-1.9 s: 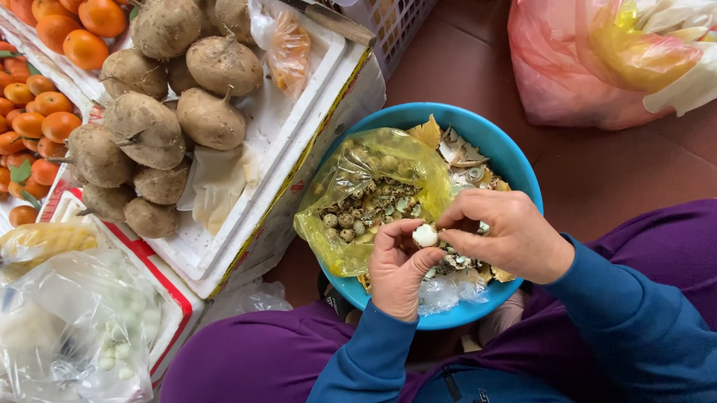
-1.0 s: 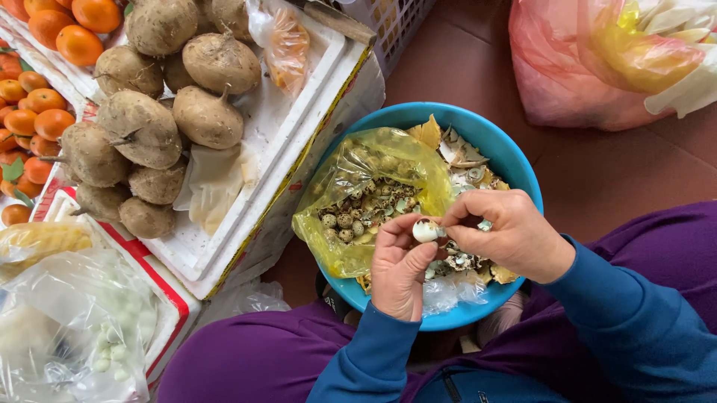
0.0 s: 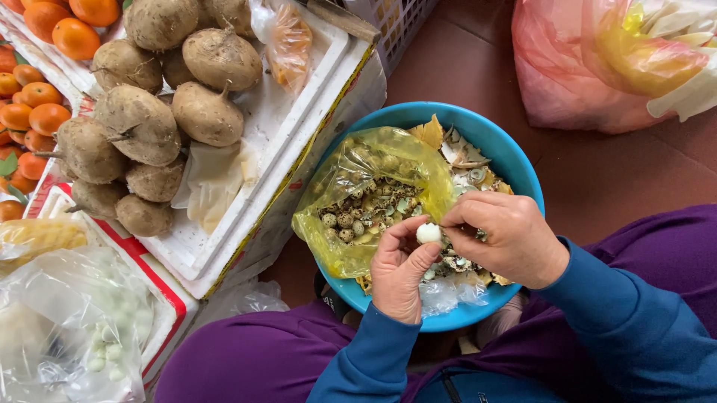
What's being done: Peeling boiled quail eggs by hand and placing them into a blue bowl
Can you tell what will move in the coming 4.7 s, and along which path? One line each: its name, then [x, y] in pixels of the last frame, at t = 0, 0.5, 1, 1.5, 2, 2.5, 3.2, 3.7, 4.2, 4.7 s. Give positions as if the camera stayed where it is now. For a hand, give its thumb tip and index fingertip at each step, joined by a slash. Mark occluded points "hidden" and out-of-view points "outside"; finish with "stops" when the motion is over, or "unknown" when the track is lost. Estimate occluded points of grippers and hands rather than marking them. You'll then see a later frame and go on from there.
quail egg: [428, 234] [425, 234] [423, 234] [409, 227] [386, 223] [383, 220] hidden hidden hidden hidden
quail egg: hidden hidden hidden hidden hidden hidden hidden hidden [384, 200] [427, 214]
left hand: [442, 245]/[423, 219] [442, 246]/[420, 221] [427, 243]/[416, 221] [407, 236]/[394, 204] [382, 229]/[367, 202] [375, 227]/[367, 202] [75, 345]/[79, 331] [345, 258]/[345, 241] [374, 204]/[371, 190] [422, 212]/[423, 197]
right hand: [449, 223]/[449, 229] [449, 230]/[448, 237] [466, 216]/[463, 219] [487, 211]/[480, 204] [496, 237]/[494, 238] [533, 214]/[526, 215] [476, 210]/[485, 194] [356, 211]/[360, 198] [392, 203]/[387, 183] [439, 217]/[430, 197]

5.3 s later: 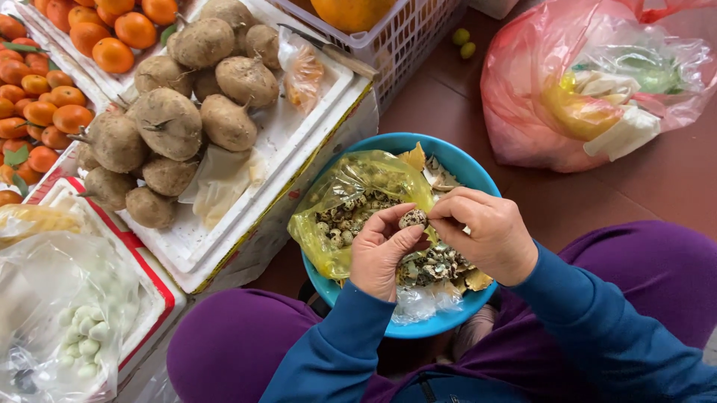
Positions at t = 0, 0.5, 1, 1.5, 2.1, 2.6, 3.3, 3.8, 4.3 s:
quail egg: [413, 222] [422, 226] [417, 228] [419, 229] [426, 231] [423, 230] [424, 232] [418, 230] [423, 237]
left hand: [421, 227]/[409, 208] [427, 239]/[417, 215] [431, 241]/[407, 209] [435, 243]/[415, 215] [416, 236]/[416, 218] [422, 239]/[412, 220] [420, 234]/[421, 221] [428, 242]/[416, 215] [450, 256]/[417, 229]
right hand: [432, 214]/[432, 219] [449, 210]/[449, 211] [438, 224]/[438, 224] [444, 221]/[444, 226] [449, 219]/[446, 216] [442, 220]/[439, 222] [446, 218]/[443, 224] [459, 219]/[453, 222] [441, 232]/[440, 233]

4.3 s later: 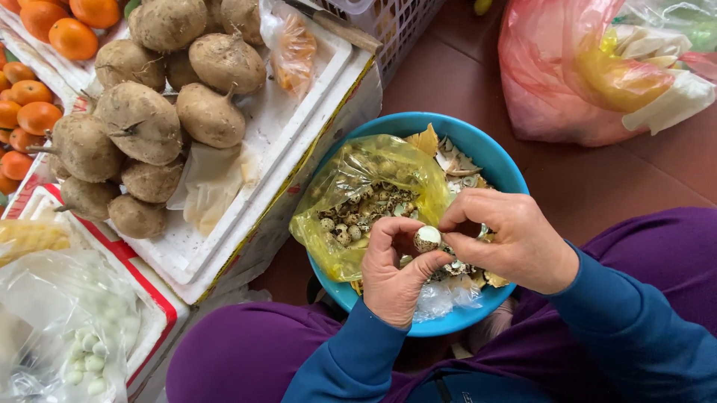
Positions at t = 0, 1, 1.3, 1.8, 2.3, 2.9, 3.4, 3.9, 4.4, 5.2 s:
quail egg: [427, 238] [431, 234] [431, 235] [427, 232] [427, 235] [429, 232] [427, 228] [430, 230] [413, 231] [425, 241]
left hand: [458, 257]/[420, 227] [437, 246]/[427, 220] [442, 249]/[424, 222] [429, 247]/[416, 219] [431, 249]/[419, 216] [432, 248]/[423, 222] [420, 239]/[417, 219] [427, 246]/[423, 222] [411, 236]/[410, 217] [452, 259]/[422, 231]
right hand: [447, 233]/[446, 236] [459, 221]/[456, 224] [448, 227]/[447, 228] [458, 235]/[451, 229] [467, 218]/[459, 203] [451, 231]/[446, 221] [453, 231]/[448, 224] [463, 227]/[456, 222] [472, 217]/[474, 216] [447, 247]/[443, 233]

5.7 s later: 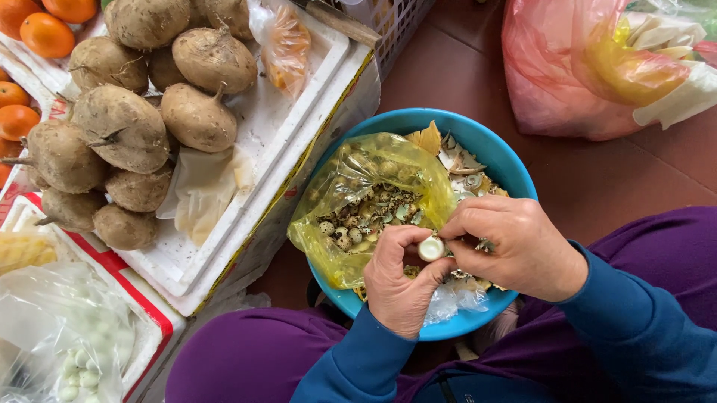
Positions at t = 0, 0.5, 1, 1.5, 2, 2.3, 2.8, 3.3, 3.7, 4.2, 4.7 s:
quail egg: [430, 249] [427, 238] [427, 242] [430, 242] [428, 242] [428, 243] [430, 245] [430, 251] [437, 268] [443, 275] [439, 271]
left hand: [452, 264]/[428, 238] [440, 254]/[426, 223] [451, 258]/[425, 229] [447, 253]/[425, 232] [446, 251]/[422, 231] [445, 251]/[421, 232] [445, 254]/[423, 234] [441, 270]/[426, 236] [449, 284]/[435, 252] [455, 287]/[443, 260] [445, 284]/[427, 254]
right hand: [454, 248]/[449, 240] [466, 228]/[471, 222] [451, 249]/[449, 233] [453, 244]/[452, 234] [454, 245]/[451, 233] [452, 246]/[451, 236] [453, 244]/[453, 235] [474, 239]/[464, 226] [466, 270]/[461, 260] [474, 273]/[472, 267] [474, 277]/[467, 264]

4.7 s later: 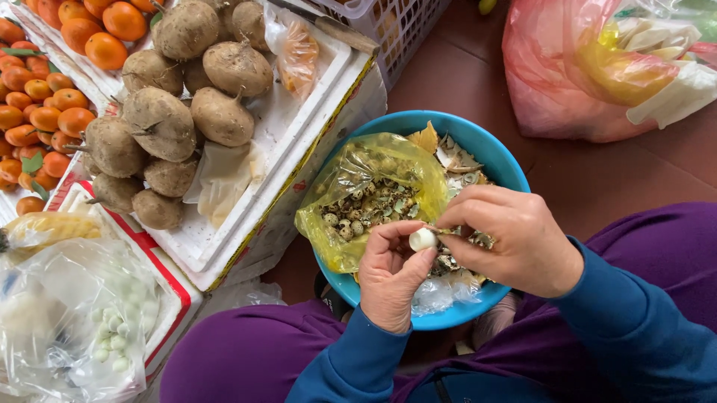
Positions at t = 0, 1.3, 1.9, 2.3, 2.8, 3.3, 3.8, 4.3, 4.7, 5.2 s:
quail egg: [422, 240] [410, 230] [404, 225] [403, 225] [370, 223] hidden hidden hidden hidden hidden
quail egg: hidden hidden hidden hidden hidden hidden hidden hidden [404, 207] [423, 241]
left hand: [432, 256]/[416, 228] [400, 234]/[404, 213] [397, 231]/[388, 206] [396, 233]/[386, 203] [354, 228]/[352, 206] [100, 321]/[83, 318] [129, 275]/[86, 264] [360, 256]/[353, 259] [417, 219]/[401, 205] [441, 248]/[421, 230]
right hand: [451, 242]/[442, 228] [481, 208]/[477, 203] [512, 200]/[504, 194] [540, 182]/[532, 178] [458, 243]/[469, 237] [483, 214]/[472, 204] [378, 206]/[376, 208] [374, 214]/[381, 199] [408, 207]/[411, 205] [434, 232]/[436, 234]

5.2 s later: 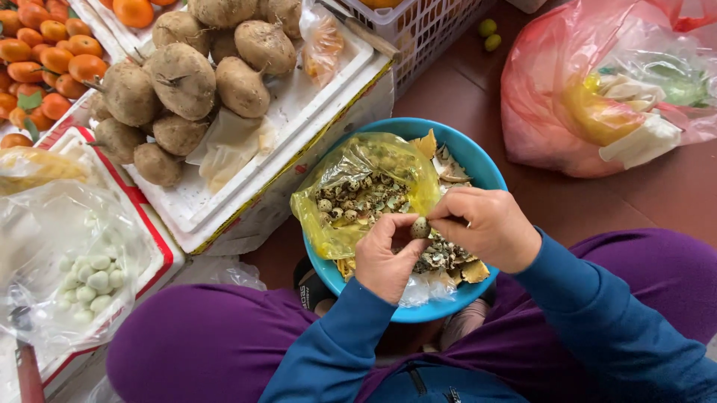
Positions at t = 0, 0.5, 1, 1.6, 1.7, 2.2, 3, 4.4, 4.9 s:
quail egg: [420, 228] [433, 249] [437, 273] [453, 275] [448, 268] [435, 249] [428, 247] [434, 250] [435, 251]
left hand: [434, 239]/[419, 220] [442, 256]/[432, 240] [458, 295]/[433, 254] [465, 288]/[443, 253] [463, 283]/[440, 249] [458, 269]/[435, 233] [440, 263]/[423, 233] [448, 267]/[432, 243] [450, 271]/[432, 237]
right hand: [433, 220]/[434, 221] [449, 237]/[457, 247] [477, 263]/[475, 257] [478, 271]/[477, 277] [472, 263]/[471, 268] [458, 237]/[456, 246] [446, 239]/[442, 241] [455, 236]/[451, 245] [458, 244]/[456, 248]

